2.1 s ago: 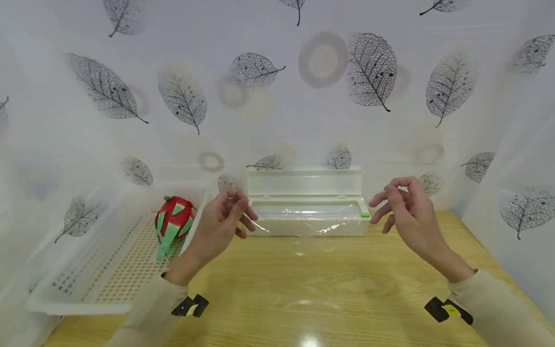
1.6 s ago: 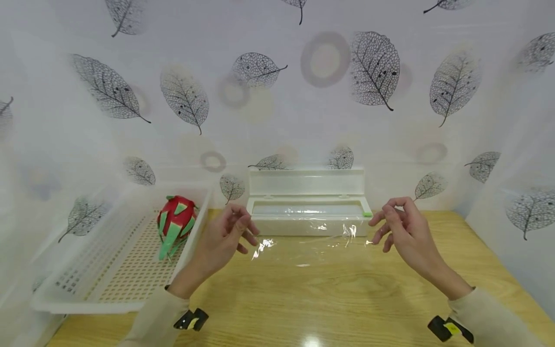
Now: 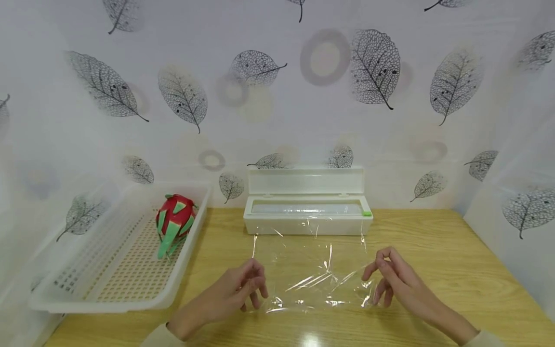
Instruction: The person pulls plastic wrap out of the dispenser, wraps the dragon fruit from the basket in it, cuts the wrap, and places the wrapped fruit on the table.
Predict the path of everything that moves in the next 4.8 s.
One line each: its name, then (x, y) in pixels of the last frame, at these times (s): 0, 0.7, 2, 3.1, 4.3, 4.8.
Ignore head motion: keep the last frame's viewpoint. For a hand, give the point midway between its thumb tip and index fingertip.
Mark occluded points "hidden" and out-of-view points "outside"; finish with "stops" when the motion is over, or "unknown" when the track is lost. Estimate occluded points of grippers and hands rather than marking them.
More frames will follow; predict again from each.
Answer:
clear plastic wrap sheet: (312, 267) (312, 273) (313, 283) stops
left hand: (262, 282) (244, 311) outside (246, 336) (240, 329) (234, 313)
right hand: (379, 264) (392, 306) outside outside (384, 337) (390, 335)

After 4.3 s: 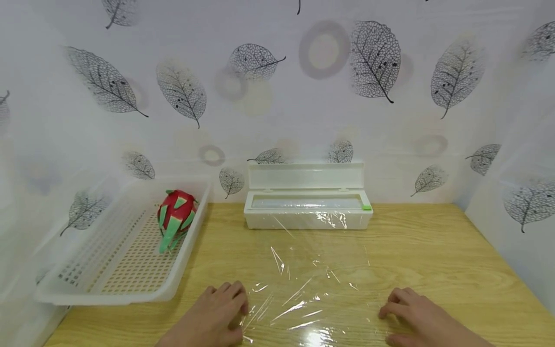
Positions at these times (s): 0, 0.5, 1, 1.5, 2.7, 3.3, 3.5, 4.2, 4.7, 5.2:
left hand: (240, 322) (234, 306) (259, 279) (254, 285) (250, 290) (248, 290) (247, 289) (241, 289) (250, 287) (263, 260)
right hand: (383, 330) (389, 328) (369, 289) (372, 293) (373, 288) (357, 301) stops

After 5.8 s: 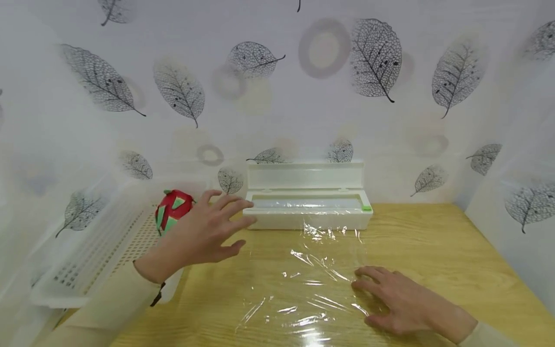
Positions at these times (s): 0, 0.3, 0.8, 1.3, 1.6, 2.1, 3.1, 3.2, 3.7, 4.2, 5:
red and green dragon fruit: (173, 214) (173, 214) (173, 214) (173, 214) (173, 214) (174, 215) (174, 212) (170, 212) (163, 213) stops
left hand: (249, 233) (233, 217) (199, 197) (181, 193) (179, 197) (185, 211) (183, 212) (179, 212) (176, 212) stops

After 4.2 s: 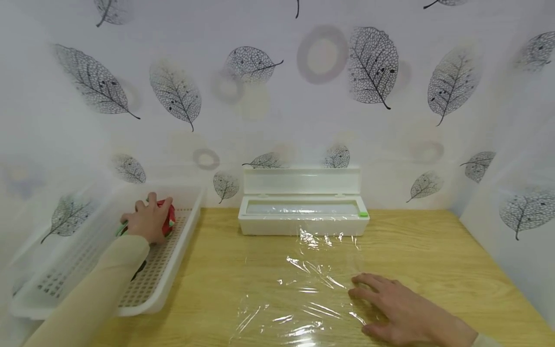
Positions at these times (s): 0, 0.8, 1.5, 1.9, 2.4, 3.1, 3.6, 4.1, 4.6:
red and green dragon fruit: (155, 220) (153, 220) (155, 212) (155, 209) (155, 207) (163, 204) (170, 202) (181, 204) (190, 206)
left hand: (167, 219) (166, 218) (169, 211) (168, 209) (165, 207) (172, 205) (176, 205) (186, 210) (196, 211)

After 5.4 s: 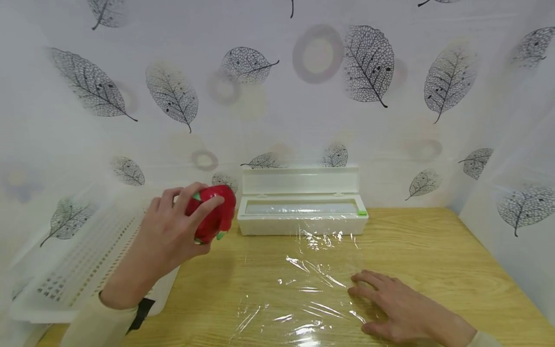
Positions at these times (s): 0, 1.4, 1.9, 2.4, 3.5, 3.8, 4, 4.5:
red and green dragon fruit: (205, 215) (227, 229) (235, 235) (249, 246) (273, 258) (277, 258) (281, 258) (291, 257)
left hand: (212, 223) (234, 239) (244, 244) (259, 256) (281, 270) (288, 267) (291, 267) (302, 267)

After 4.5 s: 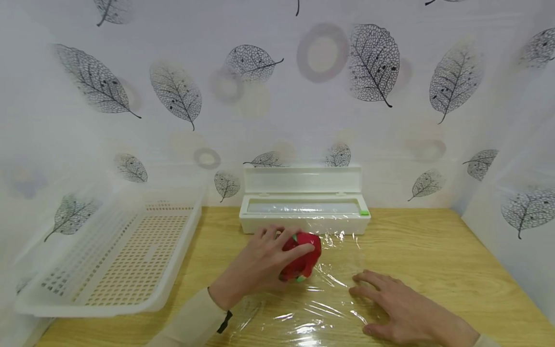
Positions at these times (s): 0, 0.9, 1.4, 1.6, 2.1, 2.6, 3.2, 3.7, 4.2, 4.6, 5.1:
red and green dragon fruit: (293, 256) (308, 260) stops
left hand: (304, 266) (319, 268) (324, 270) (324, 270) (322, 270) (290, 303) outside (244, 345) (246, 323) (249, 297) (251, 282)
right hand: (354, 313) (355, 313) (355, 312) (355, 312) (355, 312) (358, 313) (383, 344) outside (386, 335) (378, 325) outside

